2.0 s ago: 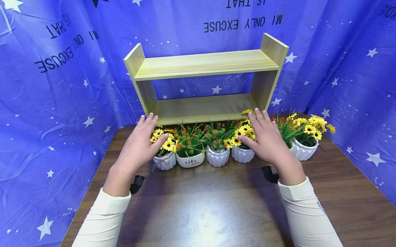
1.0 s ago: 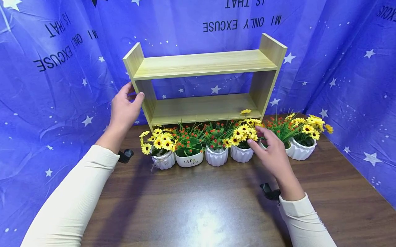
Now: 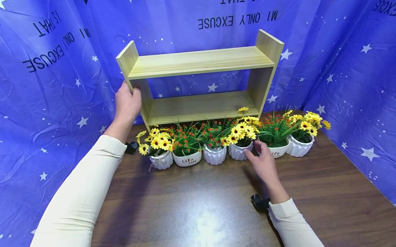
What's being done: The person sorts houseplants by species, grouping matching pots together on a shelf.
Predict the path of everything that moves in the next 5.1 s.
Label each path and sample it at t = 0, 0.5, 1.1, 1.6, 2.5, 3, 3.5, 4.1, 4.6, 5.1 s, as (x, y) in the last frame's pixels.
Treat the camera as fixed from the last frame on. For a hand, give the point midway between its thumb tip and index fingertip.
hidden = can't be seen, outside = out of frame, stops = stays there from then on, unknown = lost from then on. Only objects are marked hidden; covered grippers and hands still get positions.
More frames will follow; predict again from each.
yellow daisies in white ribbed pot: (241, 140) (241, 140) (241, 140) (240, 139) (240, 139) (243, 138) (249, 132) (268, 104) (275, 45) (261, 36)
right hand: (251, 147) (247, 147) (244, 145) (241, 144) (243, 144) (247, 143) (253, 140) (268, 113) (277, 57) (263, 45)

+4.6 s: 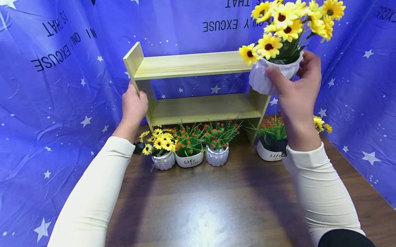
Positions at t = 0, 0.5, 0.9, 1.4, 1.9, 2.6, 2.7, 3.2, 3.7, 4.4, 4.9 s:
yellow daisies in white ribbed pot: (280, 49) (266, 40) (260, 33) (254, 30) stops
right hand: (281, 60) (268, 48) (264, 39) (258, 36) (258, 33) (267, 39) (273, 41) (312, 77) (331, 115) (318, 140) (314, 146)

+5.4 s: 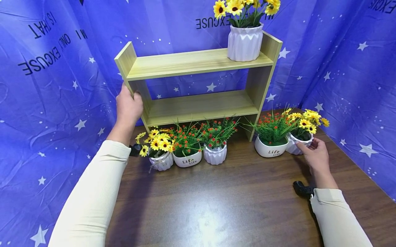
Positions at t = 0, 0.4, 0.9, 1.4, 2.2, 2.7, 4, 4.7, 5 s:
yellow daisies in white ribbed pot: (301, 134) (302, 133) (302, 134) (302, 133) (311, 126) (317, 113) (260, 40) (209, 36) (200, 36)
right hand: (307, 140) (305, 138) (305, 138) (304, 138) (313, 131) (318, 119) (266, 50) (215, 45) (207, 45)

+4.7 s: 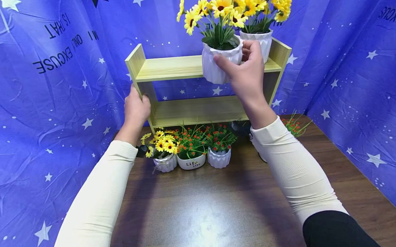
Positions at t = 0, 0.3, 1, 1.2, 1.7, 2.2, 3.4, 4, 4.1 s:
yellow daisies in white ribbed pot: (221, 40) (211, 41) (207, 37) (207, 36) stops
right hand: (226, 49) (217, 49) (211, 45) (211, 44) (210, 41) (209, 40) (214, 79) (192, 127) (190, 129)

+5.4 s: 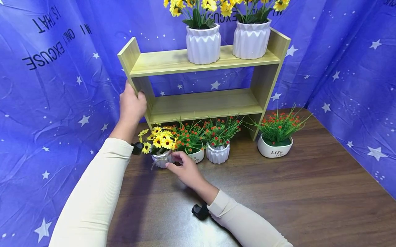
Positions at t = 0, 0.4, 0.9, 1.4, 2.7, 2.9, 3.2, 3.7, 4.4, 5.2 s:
yellow daisies in white pot with twine: (161, 148) (161, 148) (161, 147) (161, 147) (158, 147) (159, 147) (159, 146) (160, 147) (165, 145) (175, 128)
right hand: (168, 160) (169, 157) (167, 157) (165, 155) (162, 151) (162, 151) (162, 151) (163, 152) (170, 150) (180, 136)

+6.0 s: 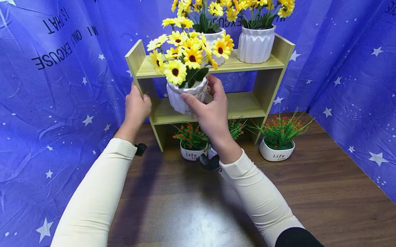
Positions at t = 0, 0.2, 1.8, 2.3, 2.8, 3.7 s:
yellow daisies in white pot with twine: (186, 73) (182, 64) (159, 97) (158, 102) (166, 99) (164, 47)
right hand: (192, 83) (188, 74) (167, 98) (164, 105) (173, 102) (171, 54)

